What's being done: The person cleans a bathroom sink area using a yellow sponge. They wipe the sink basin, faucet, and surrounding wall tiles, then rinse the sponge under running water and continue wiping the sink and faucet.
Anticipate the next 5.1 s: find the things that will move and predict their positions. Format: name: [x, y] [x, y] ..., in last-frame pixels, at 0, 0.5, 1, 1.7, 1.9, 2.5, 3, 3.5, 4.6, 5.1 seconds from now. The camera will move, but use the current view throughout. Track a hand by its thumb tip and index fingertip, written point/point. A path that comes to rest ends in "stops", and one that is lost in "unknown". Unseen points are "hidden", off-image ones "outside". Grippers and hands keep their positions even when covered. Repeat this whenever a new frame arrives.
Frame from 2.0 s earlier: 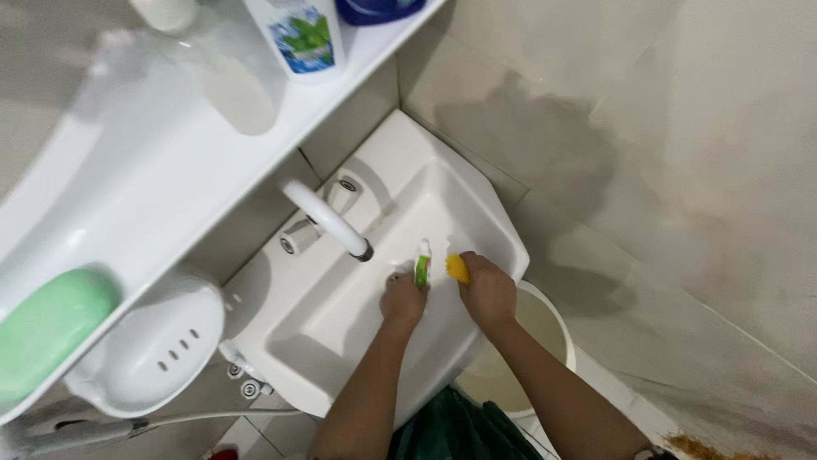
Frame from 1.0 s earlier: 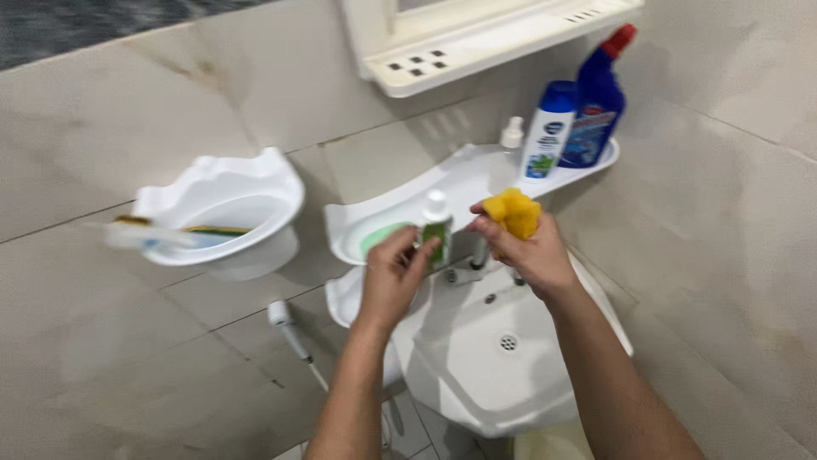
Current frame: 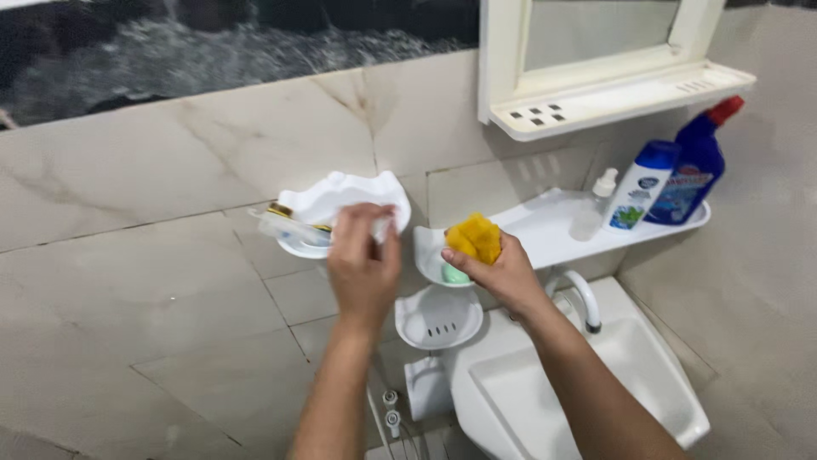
green and white toothpaste tube: [382, 230] [332, 243] hidden hidden hidden hidden hidden hidden hidden hidden
yellow sponge: [474, 239] [526, 345] [495, 334] [480, 343] [513, 346] [517, 397] [530, 409] [516, 419] [553, 400] [518, 339]
left hand: [390, 226]/[390, 212] [495, 346]/[495, 338] [472, 390]/[442, 361] [476, 391]/[474, 353] [473, 392]/[478, 353] [488, 406]/[490, 368] [485, 409]/[489, 372] [485, 411]/[494, 374] [481, 402]/[491, 369] [480, 401]/[490, 366]
right hand: [452, 256]/[457, 247] [536, 346]/[532, 336] [486, 351]/[491, 328] [485, 364]/[477, 345] [541, 342]/[537, 324] [525, 399]/[517, 382] [538, 417]/[523, 405] [526, 420]/[520, 416] [557, 393]/[549, 390] [525, 355]/[516, 339]

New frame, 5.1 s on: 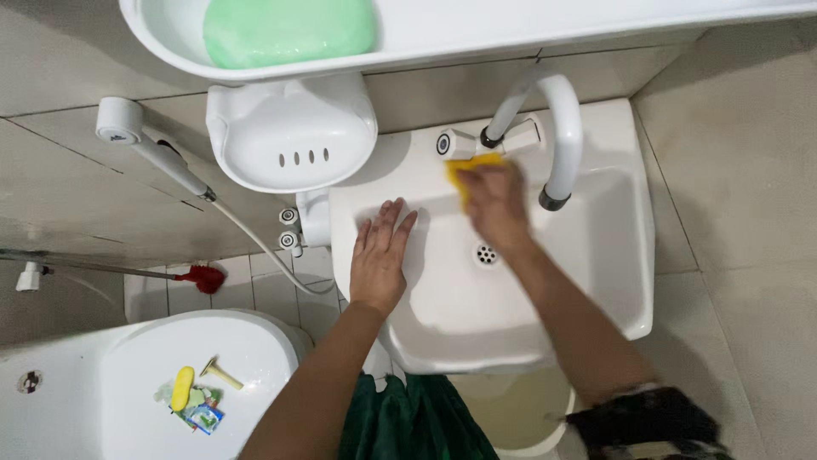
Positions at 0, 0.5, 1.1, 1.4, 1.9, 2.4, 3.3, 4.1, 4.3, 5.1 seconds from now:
yellow sponge: [472, 174] [519, 170] [515, 165] [604, 128] [589, 152] [501, 174] [523, 139] [404, 170] [399, 203] [376, 345]
left hand: [385, 261]/[412, 214] [383, 261]/[411, 213] [381, 258]/[410, 213] [382, 259]/[408, 213] [380, 254]/[407, 210] [382, 251]/[408, 206] [375, 254]/[400, 205] [363, 251]/[349, 198] [367, 243]/[328, 207] [360, 266]/[337, 217]
right hand: [476, 201]/[466, 175] [522, 184]/[522, 160] [527, 158]/[540, 134] [570, 153]/[593, 119] [558, 173]/[588, 139] [489, 193]/[492, 166] [527, 139]/[530, 130] [397, 175]/[410, 145] [342, 200]/[351, 199] [391, 353]/[374, 318]

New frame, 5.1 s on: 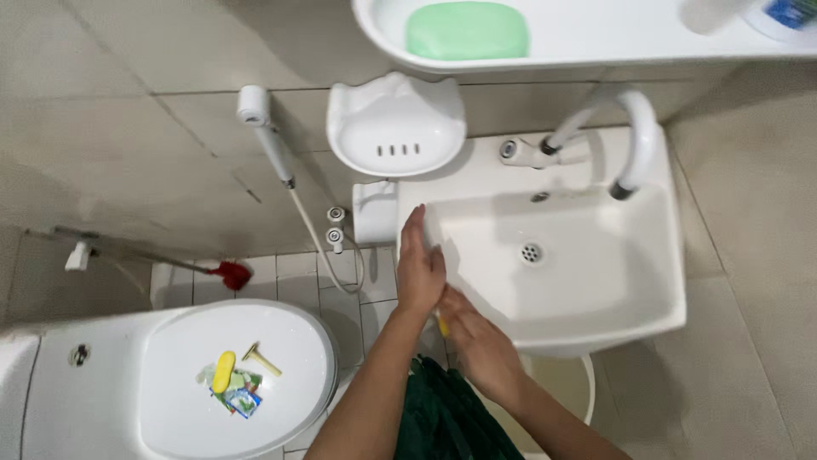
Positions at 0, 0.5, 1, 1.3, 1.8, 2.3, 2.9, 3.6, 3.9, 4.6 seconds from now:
yellow sponge: [443, 326] [522, 333] [496, 332] [481, 301] [457, 253] [525, 248] [514, 233] [526, 232] [497, 242] [536, 231]
left hand: [435, 252]/[420, 207] [456, 285]/[471, 243] [453, 272]/[472, 237] [455, 268]/[475, 231] [455, 258]/[466, 223] [443, 258]/[464, 219] stops
right hand: [461, 331]/[446, 300] [528, 336]/[526, 328] [508, 341]/[504, 333] [610, 309]/[613, 305] [457, 257]/[458, 236] [526, 257]/[524, 245] [520, 236]/[520, 226] [540, 230]/[533, 223] [514, 251]/[517, 246] [545, 237]/[548, 228]

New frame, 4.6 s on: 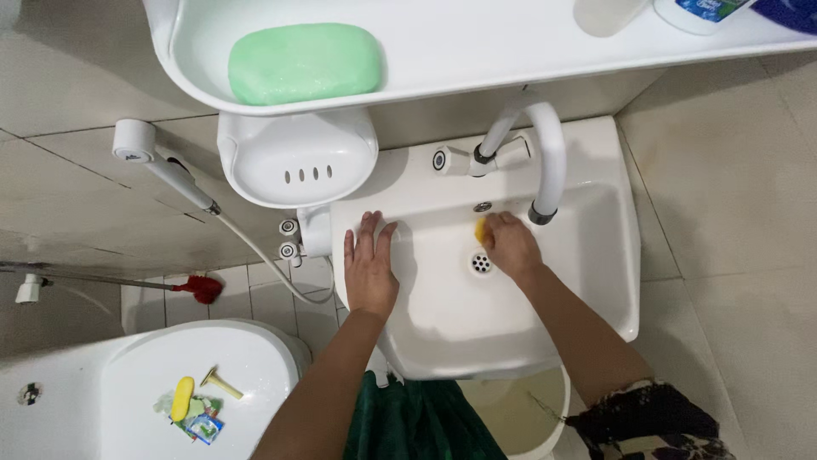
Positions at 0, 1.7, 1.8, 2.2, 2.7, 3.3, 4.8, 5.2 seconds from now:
yellow sponge: [483, 230] [476, 233] [549, 225] [551, 301] [506, 312] [540, 282] [437, 265] [454, 282]
white handheld bidet sprayer: [157, 161] [157, 161] [157, 161] [157, 161] [157, 161] [157, 161] [169, 174] [160, 176]
left hand: [375, 269]/[392, 226] [381, 270]/[405, 231] [381, 269]/[404, 232] [383, 271]/[405, 234] [394, 289]/[416, 250] [384, 288]/[399, 245] [241, 246]/[193, 213] [174, 188]/[174, 185]
right hand: [493, 236]/[495, 226] [492, 234]/[486, 229] [546, 235]/[539, 219] [569, 309]/[571, 304] [517, 323]/[516, 312] [491, 319]/[483, 279] [436, 282]/[446, 278] [458, 267]/[459, 266]

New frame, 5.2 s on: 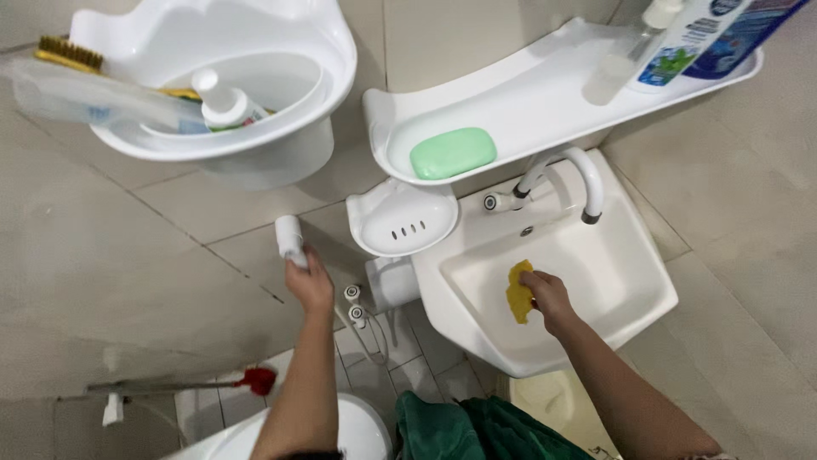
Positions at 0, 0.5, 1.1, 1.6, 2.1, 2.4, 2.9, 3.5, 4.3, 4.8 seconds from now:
yellow sponge: [520, 291] [503, 286] [503, 286] [503, 286] [503, 286] [503, 286] [503, 286] [503, 286] [503, 286] [498, 280]
white handheld bidet sprayer: [292, 244] [394, 290] [379, 293] [406, 289] [513, 305] [508, 299] [470, 295] [457, 297] [433, 316] [443, 329]
green soap bar: [452, 153] [452, 153] [444, 152] [552, 114] [551, 281] [535, 281] [506, 264] [505, 271] [410, 233] [410, 233]
left hand: [309, 250]/[304, 249] [406, 294]/[407, 287] [400, 289]/[401, 296] [423, 288]/[424, 286] [510, 316]/[503, 318] [503, 310]/[495, 315] [467, 308]/[461, 309] [457, 309]/[455, 303] [442, 324]/[436, 309] [450, 334]/[446, 314]
right hand: [524, 276]/[521, 279] [524, 196]/[524, 176] [458, 183]/[435, 140] [530, 153]/[513, 107] [533, 261]/[533, 264] [532, 273]/[522, 262] [493, 265]/[488, 248] [491, 272]/[484, 254] [493, 238]/[491, 228] [480, 313]/[488, 281]

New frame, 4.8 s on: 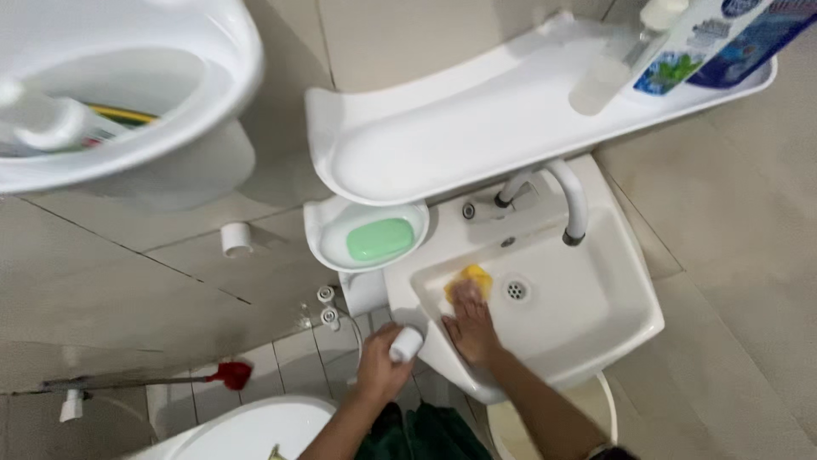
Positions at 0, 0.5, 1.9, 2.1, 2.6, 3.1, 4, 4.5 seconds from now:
yellow sponge: [470, 284] [450, 279] [516, 276] [495, 317] [485, 225] [476, 232] [432, 221] [546, 202]
white handheld bidet sprayer: [403, 348] [429, 309] [418, 303] stops
left hand: [414, 348]/[410, 326] [434, 314]/[425, 309] [427, 310]/[416, 304] stops
right hand: [451, 318]/[461, 284] [455, 305]/[448, 295] [515, 279]/[511, 269] [493, 319]/[489, 309] [478, 234]/[477, 226] [463, 244]/[460, 227] [453, 238]/[442, 223] [564, 208]/[562, 199]

